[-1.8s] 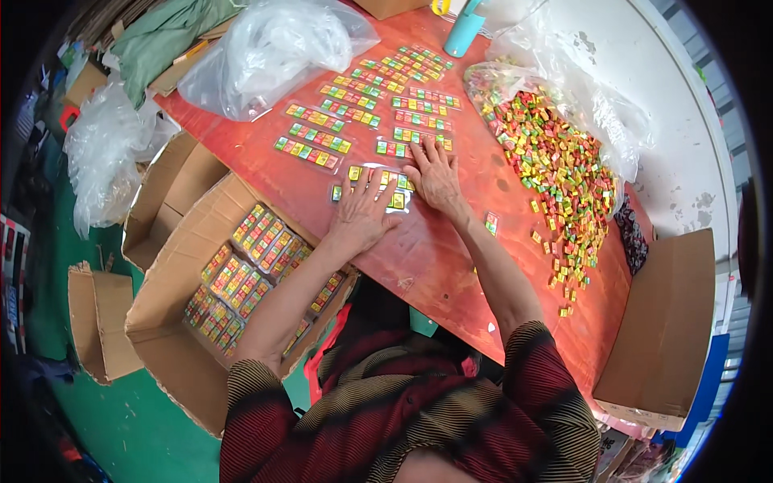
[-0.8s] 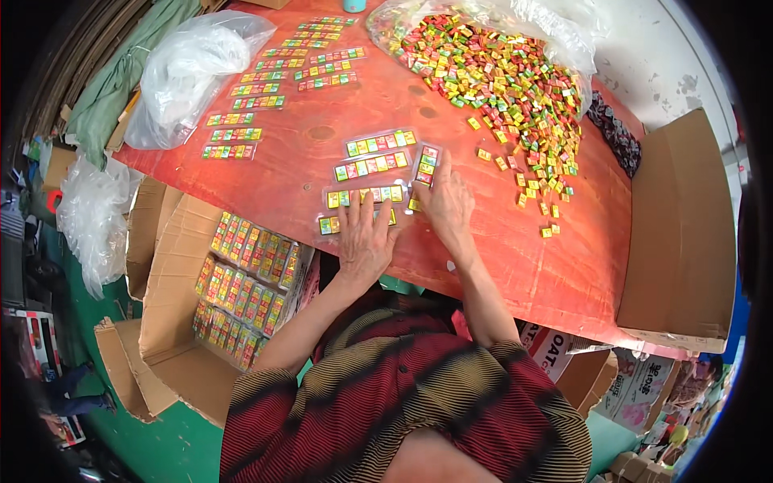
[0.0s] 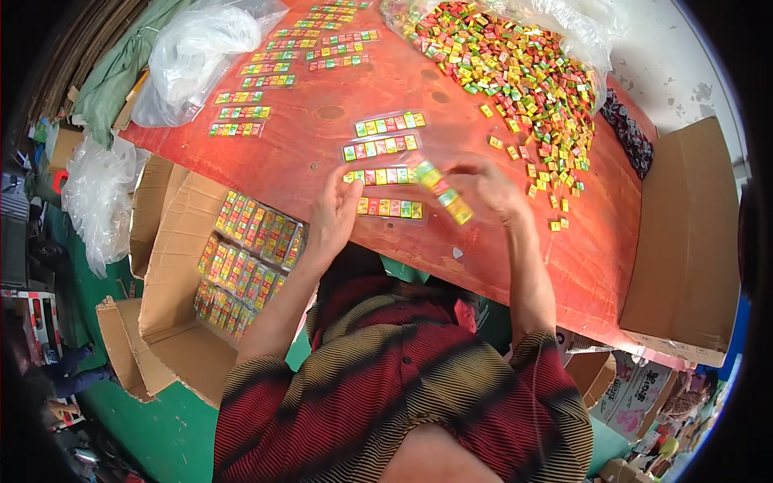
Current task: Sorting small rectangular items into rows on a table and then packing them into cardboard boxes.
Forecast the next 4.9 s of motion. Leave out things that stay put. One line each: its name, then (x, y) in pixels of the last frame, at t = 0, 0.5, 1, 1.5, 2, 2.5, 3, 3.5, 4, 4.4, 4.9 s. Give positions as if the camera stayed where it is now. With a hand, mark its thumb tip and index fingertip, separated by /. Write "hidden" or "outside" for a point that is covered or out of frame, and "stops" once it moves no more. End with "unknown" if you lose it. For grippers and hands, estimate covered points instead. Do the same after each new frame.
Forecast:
clear strip pack of colorful blocks: (443, 191) (381, 207) (386, 208) (387, 177) (394, 167) (387, 151) (395, 118) (390, 128) (373, 162) (342, 194) (334, 242)
left hand: (361, 184)/(353, 168) (349, 205)/(342, 206) (352, 199)/(335, 198) (356, 180)/(344, 186) (365, 173)/(356, 176) (362, 155)/(341, 141) (375, 122)/(353, 112) (376, 106)/(333, 100) (386, 142)/(385, 143) (353, 175)/(341, 164) (334, 231)/(312, 208)
right hand: (449, 182)/(441, 177) (405, 198)/(407, 180) (418, 217)/(425, 190) (421, 175)/(427, 158) (422, 162)/(430, 144) (416, 150)/(428, 133) (424, 117)/(429, 107) (407, 135)/(405, 121) (383, 175)/(388, 140) (351, 198)/(365, 162) (323, 210)/(334, 184)

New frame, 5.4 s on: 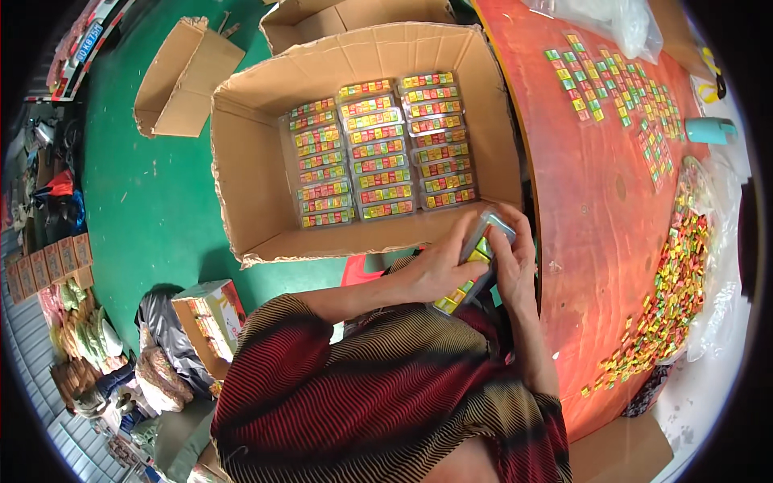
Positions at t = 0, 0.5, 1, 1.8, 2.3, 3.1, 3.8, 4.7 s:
clear strip pack of colorful blocks: (472, 262) (344, 162) (328, 176) (328, 176) (325, 177) (327, 154) hidden hidden
clear strip pack of colorful blocks: (566, 85) (566, 85) (566, 85) (566, 85) (566, 85) (566, 85) (553, 100) (555, 287)
clear strip pack of colorful blocks: (583, 85) (583, 85) (583, 85) (583, 85) (583, 85) (583, 85) (570, 96) (573, 281)
clear strip pack of colorful blocks: (587, 64) (587, 64) (587, 64) (587, 64) (587, 64) (587, 64) (575, 70) (593, 262)
clear strip pack of colorful blocks: (619, 94) (619, 94) (619, 94) (619, 94) (619, 94) (619, 94) (597, 94) (608, 282)
clear strip pack of colorful blocks: (622, 78) (622, 78) (622, 78) (622, 78) (622, 78) (622, 78) (606, 81) (622, 257)
left hand: (483, 264)/(478, 213) (353, 175)/(366, 156) (325, 190)/(331, 173) (346, 189)/(335, 163) (346, 193)/(338, 161) (334, 137)/(329, 121) (570, 104)/(574, 73) (555, 270)/(575, 235)
right hand: (496, 227)/(499, 204) (454, 199)/(471, 167) (455, 234)/(454, 212) (450, 245)/(447, 225) (450, 249)/(447, 229) (567, 199)/(562, 187) (575, 94)/(593, 82) (581, 320)/(600, 318)

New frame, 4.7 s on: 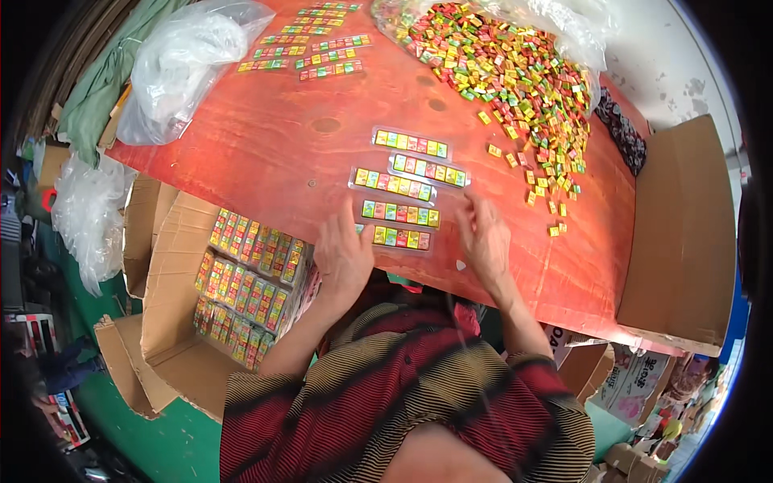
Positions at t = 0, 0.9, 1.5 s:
clear strip pack of colorful blocks: (394, 237) (401, 214) (399, 188)
clear strip pack of colorful blocks: (400, 214) (401, 220) (397, 195)
left hand: (377, 229)/(352, 196) (365, 208)/(354, 182) (366, 178)/(353, 151)
right hand: (454, 218)/(464, 193) (438, 221)/(454, 193) (427, 199)/(448, 173)

